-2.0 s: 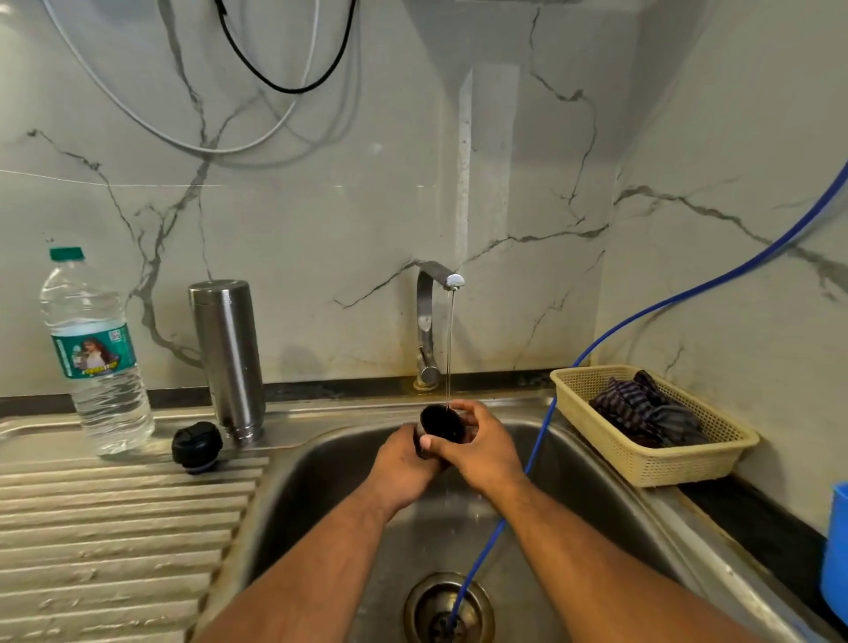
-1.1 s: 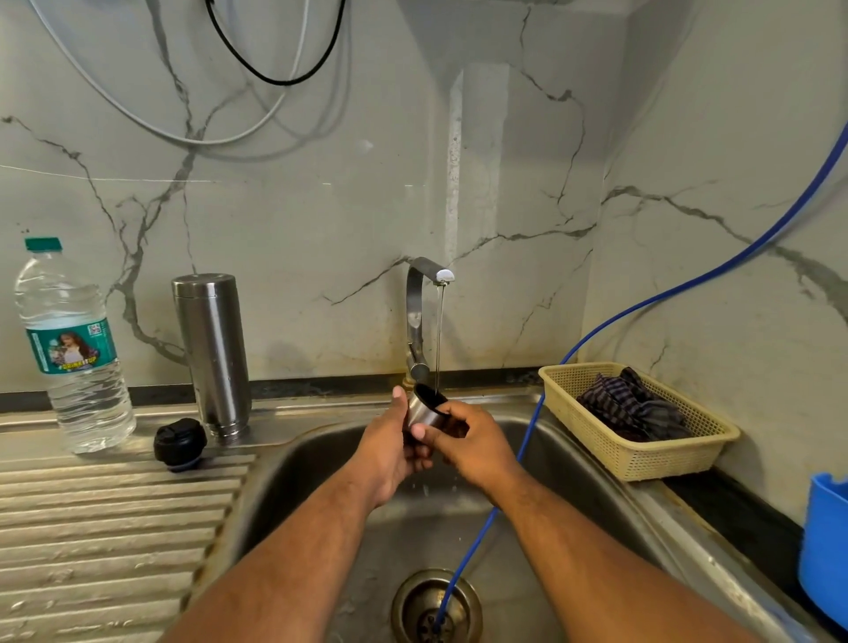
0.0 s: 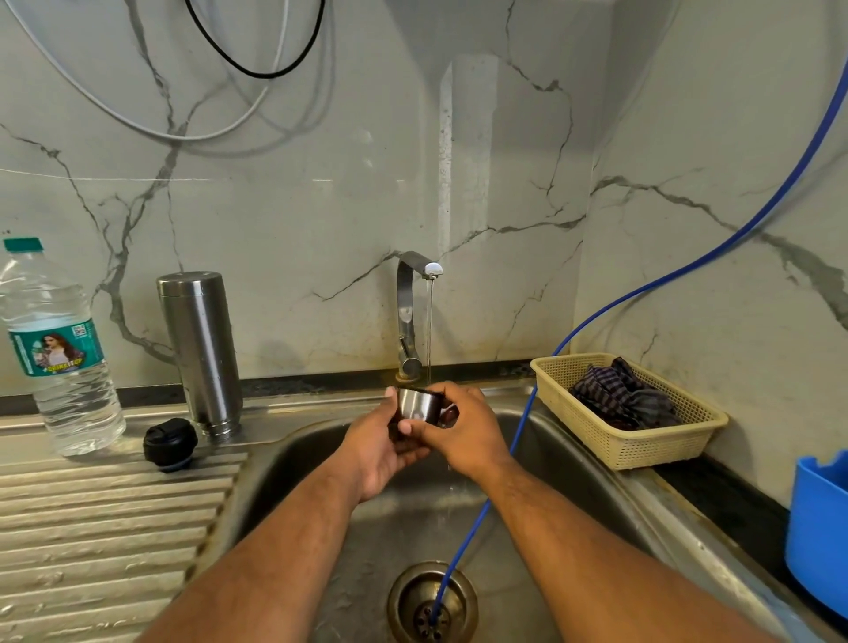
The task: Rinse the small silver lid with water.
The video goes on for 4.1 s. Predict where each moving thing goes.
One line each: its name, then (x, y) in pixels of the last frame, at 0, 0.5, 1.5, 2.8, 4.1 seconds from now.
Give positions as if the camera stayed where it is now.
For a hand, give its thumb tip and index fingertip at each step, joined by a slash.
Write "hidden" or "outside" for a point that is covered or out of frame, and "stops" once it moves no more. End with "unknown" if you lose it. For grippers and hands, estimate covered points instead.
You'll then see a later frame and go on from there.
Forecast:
small silver cup lid: (420, 407) (434, 421) (430, 419) (430, 427) (414, 443)
left hand: (399, 390)/(422, 408) (428, 399)/(423, 397) (463, 439)/(435, 400) (415, 475)/(422, 443) (382, 448)/(380, 416)
right hand: (402, 422)/(423, 393) (450, 385)/(429, 408) (456, 400)/(426, 443) (416, 460)/(433, 414) (412, 476)/(425, 456)

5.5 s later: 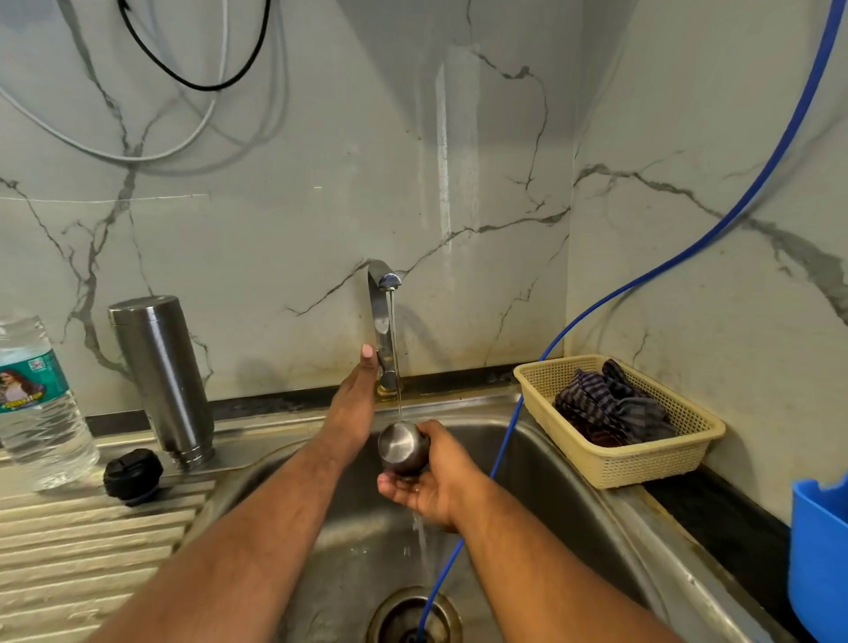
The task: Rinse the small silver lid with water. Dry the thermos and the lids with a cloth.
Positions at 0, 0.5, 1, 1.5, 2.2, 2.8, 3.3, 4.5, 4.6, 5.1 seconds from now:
small silver cup lid: (403, 448) (405, 452) (387, 451) (370, 443) (186, 500) (133, 526) stops
purple checkered cloth: (613, 404) (613, 404) (613, 404) (613, 404) (613, 404) (613, 404) (613, 404) (588, 384) (585, 341) (445, 326)
left hand: (370, 340)/(381, 349) (380, 353)/(385, 357) (346, 482)/(341, 440) (281, 529)/(280, 472) (125, 460)/(139, 447) (95, 445)/(116, 426) outside/(325, 535) (458, 504)/(467, 463) (456, 503)/(465, 463) (368, 390)/(383, 386)
right hand: (410, 425)/(387, 459) (403, 427)/(391, 457) (364, 457)/(386, 427) (339, 440)/(370, 426) (127, 546)/(138, 468) (94, 540)/(130, 475) (403, 629)/(397, 570) (596, 360)/(606, 346) (608, 320)/(619, 312) (489, 291)/(465, 304)

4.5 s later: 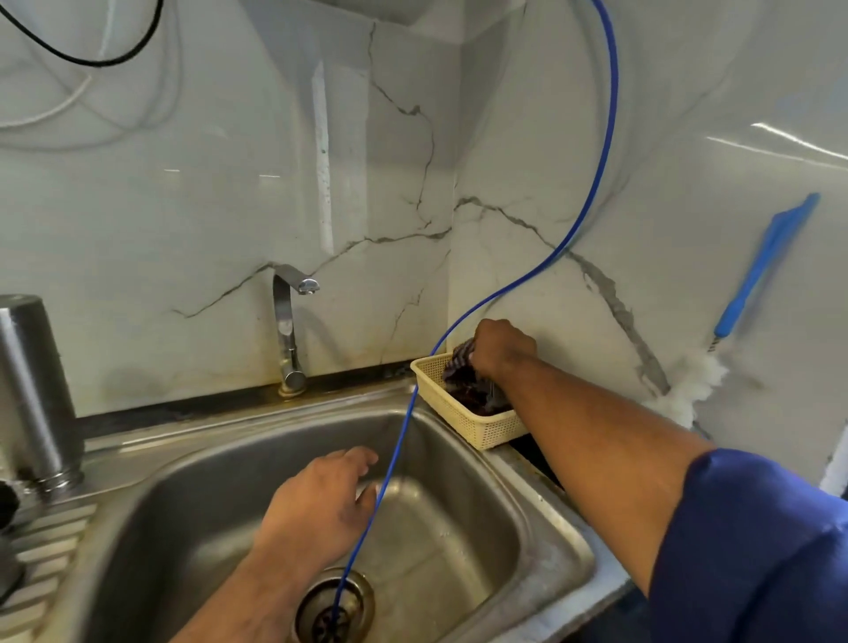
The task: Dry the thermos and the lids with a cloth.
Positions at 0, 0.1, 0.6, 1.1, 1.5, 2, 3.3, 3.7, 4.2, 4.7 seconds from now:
purple checkered cloth: (470, 371) (468, 337) (368, 326) (304, 461) (294, 483) (290, 467) (304, 478) (265, 511) (286, 509) (331, 520)
left hand: (378, 476)/(382, 442) (376, 475)/(381, 442) (313, 380)/(313, 379) (291, 424)/(272, 429) (301, 419)/(282, 423) (258, 454)/(289, 418) (194, 453)/(207, 420) (225, 416)/(263, 386) (221, 413)/(258, 375) (297, 514)/(294, 428)
right hand: (476, 352)/(482, 341) (484, 320)/(491, 314) (402, 297)/(383, 307) (320, 423)/(308, 391) (312, 435)/(281, 400) (307, 414)/(320, 362) (358, 419)/(367, 398) (327, 416)/(311, 417) (325, 493)/(291, 481) (348, 437)/(337, 419)

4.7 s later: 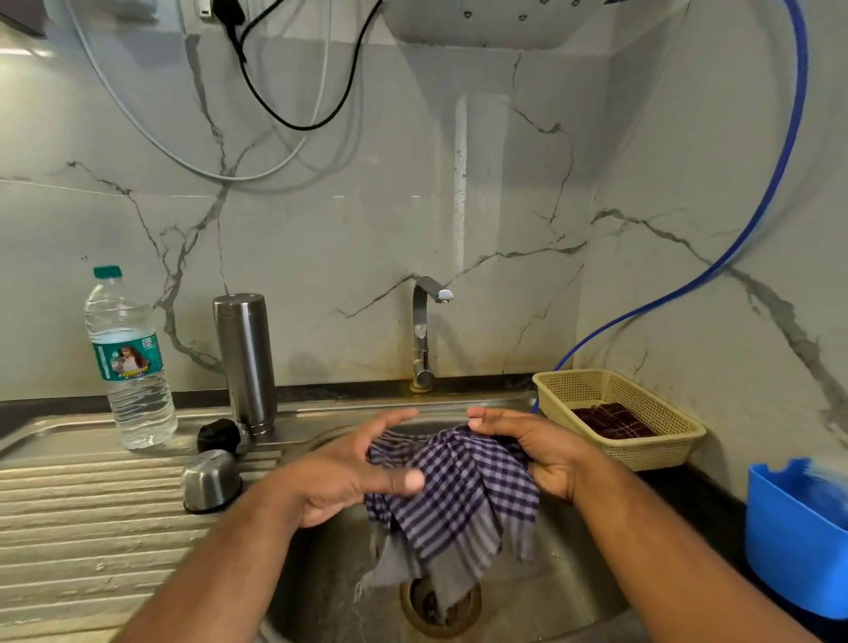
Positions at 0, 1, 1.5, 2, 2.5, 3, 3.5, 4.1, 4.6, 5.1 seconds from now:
purple checkered cloth: (450, 501) (426, 468) (445, 454) (451, 432) (475, 418) (372, 449) (385, 449) (434, 411) (361, 505) (440, 420)
steel thermos: (245, 363) (245, 363) (245, 363) (312, 328) (373, 446) (378, 456) (391, 457) (393, 467) (369, 436) (404, 471)
left hand: (424, 487)/(425, 417) (404, 405)/(417, 435) (290, 345)/(199, 327) (342, 296)/(304, 294) (373, 406)/(373, 434) (373, 407)/(403, 436) (389, 401)/(424, 434) (398, 411)/(433, 448) (355, 387)/(402, 425) (409, 396)/(439, 438)
right hand: (469, 433)/(460, 417) (402, 477)/(415, 416) (435, 417)/(443, 410) (450, 392)/(460, 379) (474, 386)/(498, 359) (382, 465)/(357, 428) (396, 472)/(372, 439) (432, 418)/(422, 375) (369, 524)/(338, 484) (429, 418)/(426, 375)

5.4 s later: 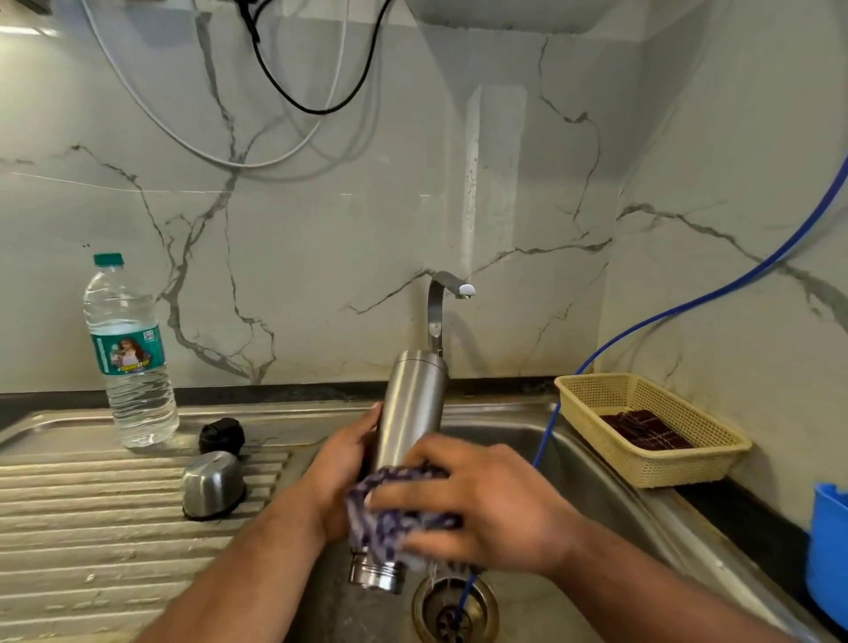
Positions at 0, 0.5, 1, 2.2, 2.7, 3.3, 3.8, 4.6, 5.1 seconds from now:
purple checkered cloth: (395, 514) (376, 542) (437, 469) (471, 438) (489, 415) (451, 451) (369, 558) (447, 459) (393, 539)
steel thermos: (401, 457) (397, 457) (403, 482) (417, 487) (413, 495) (408, 486) (395, 473) (402, 505) (394, 486)
left hand: (390, 400)/(434, 438) (384, 405)/(425, 450) (416, 398)/(455, 442) (423, 392)/(461, 428) (431, 406)/(468, 455) (408, 395)/(449, 434) (388, 391)/(425, 447) (411, 403)/(450, 452) (392, 406)/(429, 438)
right hand: (400, 533)/(371, 492) (387, 559)/(353, 516) (421, 468)/(406, 415) (460, 417)/(457, 377) (485, 390)/(485, 353) (444, 444)/(429, 395) (379, 578)/(341, 540) (439, 449)/(425, 402) (393, 540)/(363, 499)

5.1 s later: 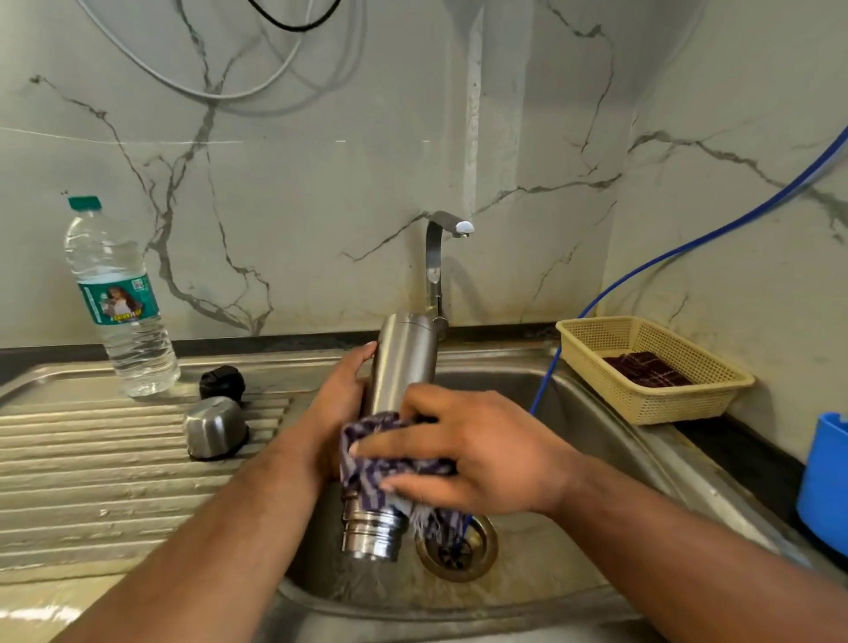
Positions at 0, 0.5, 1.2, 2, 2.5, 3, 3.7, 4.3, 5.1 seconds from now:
purple checkered cloth: (391, 471) (471, 361) (462, 372) (454, 375) (408, 436) (422, 434) (460, 360) (497, 344) (497, 365)
steel thermos: (392, 424) (414, 449) (408, 449) (408, 454) (393, 447) (398, 427) (418, 435) (431, 365) (444, 392)
left hand: (388, 347)/(427, 379) (415, 326)/(461, 378) (417, 329)/(454, 393) (422, 337)/(458, 396) (404, 336)/(444, 386) (388, 323)/(448, 373) (418, 327)/(466, 382) (457, 417)/(431, 344) (458, 442)/(443, 360)
right hand: (391, 472)/(360, 435) (463, 341)/(463, 302) (455, 348)/(453, 311) (440, 365)/(433, 321) (396, 442)/(371, 400) (413, 416)/(389, 376) (441, 343)/(437, 307) (481, 316)/(478, 290) (478, 335)/(471, 304)

